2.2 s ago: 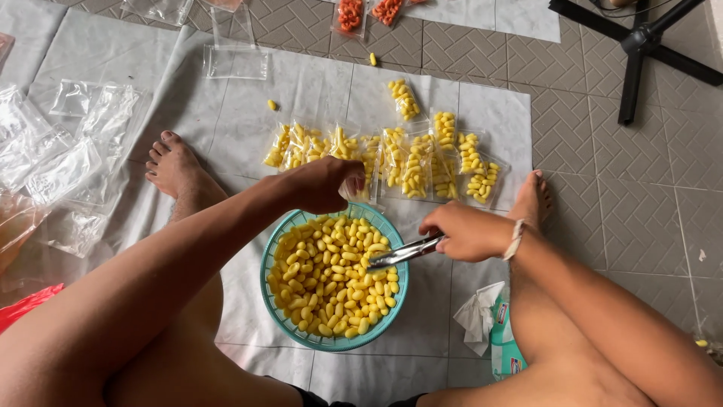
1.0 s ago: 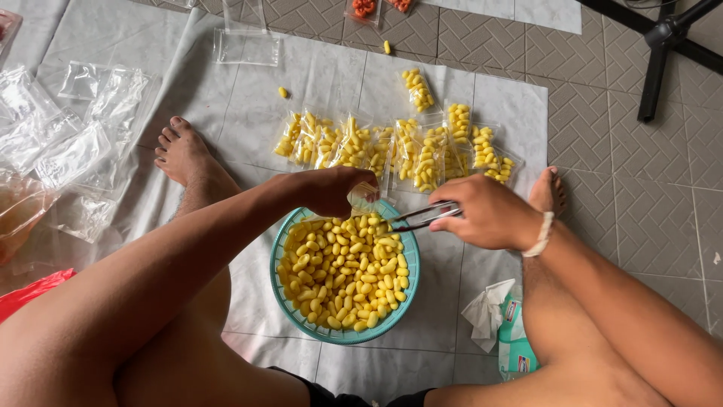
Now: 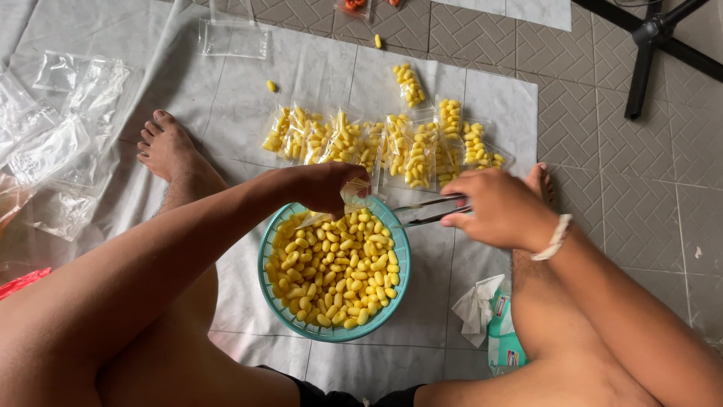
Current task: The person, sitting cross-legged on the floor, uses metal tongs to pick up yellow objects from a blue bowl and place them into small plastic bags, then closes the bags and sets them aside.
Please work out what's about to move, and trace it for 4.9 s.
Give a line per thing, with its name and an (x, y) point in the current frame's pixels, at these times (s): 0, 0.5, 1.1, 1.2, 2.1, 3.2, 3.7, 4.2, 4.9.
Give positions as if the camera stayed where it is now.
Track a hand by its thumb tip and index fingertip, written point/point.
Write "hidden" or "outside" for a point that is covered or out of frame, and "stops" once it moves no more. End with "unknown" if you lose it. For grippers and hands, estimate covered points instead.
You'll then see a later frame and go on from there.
metal tongs: (432, 210) (400, 231) (398, 197) (397, 198) (390, 225) (416, 194) (427, 197) (393, 214) (427, 174)
small clear plastic bag: (348, 200) (341, 205) (342, 206) (341, 206) (340, 207) (341, 204) (333, 203) stops
left hand: (337, 219)/(367, 191) (332, 220)/(361, 194) (341, 217)/(369, 186) (343, 219)/(372, 187) (347, 216)/(363, 181) (336, 218)/(373, 195) (334, 209)/(362, 181) (328, 208)/(359, 184) (322, 210)/(350, 187)
right hand: (444, 220)/(445, 198) (413, 239)/(426, 227) (424, 215)/(422, 191) (422, 216)/(420, 192) (402, 237)/(403, 218) (432, 201)/(431, 180) (440, 208)/(437, 186) (403, 230)/(405, 212) (438, 188)/(438, 164)

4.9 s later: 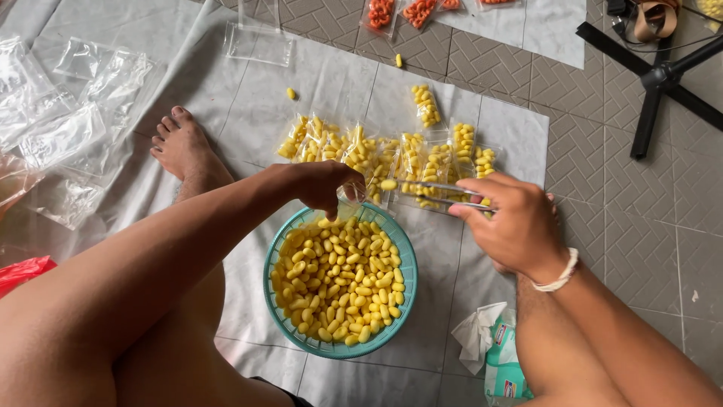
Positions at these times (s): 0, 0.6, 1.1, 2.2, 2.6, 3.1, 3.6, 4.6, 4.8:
metal tongs: (443, 194) (411, 234) (401, 236) (405, 243) (442, 199) (401, 240) (402, 227) (416, 236) (433, 213)
small clear plastic bag: (343, 211) (350, 242) (346, 240) (337, 235) (336, 235) (343, 249) (336, 239) (339, 231) (339, 230)
yellow oval piece: (389, 184) (379, 235) hidden hidden hidden hidden hidden hidden hidden
yellow oval piece: hidden hidden hidden hidden hidden hidden hidden (378, 238) (388, 209)
left hand: (331, 220)/(361, 200) (357, 251)/(396, 243) (346, 250)/(384, 246) (334, 241)/(365, 224) (332, 241)/(362, 222) (349, 260)/(385, 245) (346, 246)/(377, 233) (343, 235)/(364, 214) (343, 235)/(364, 212)
right hand: (453, 210)/(455, 186) (414, 246)/(410, 223) (411, 250)/(409, 224) (413, 256)/(417, 239) (459, 210)/(461, 192) (404, 249)/(404, 233) (412, 237)/(412, 220) (418, 247)/(422, 236) (449, 222)/(447, 206)

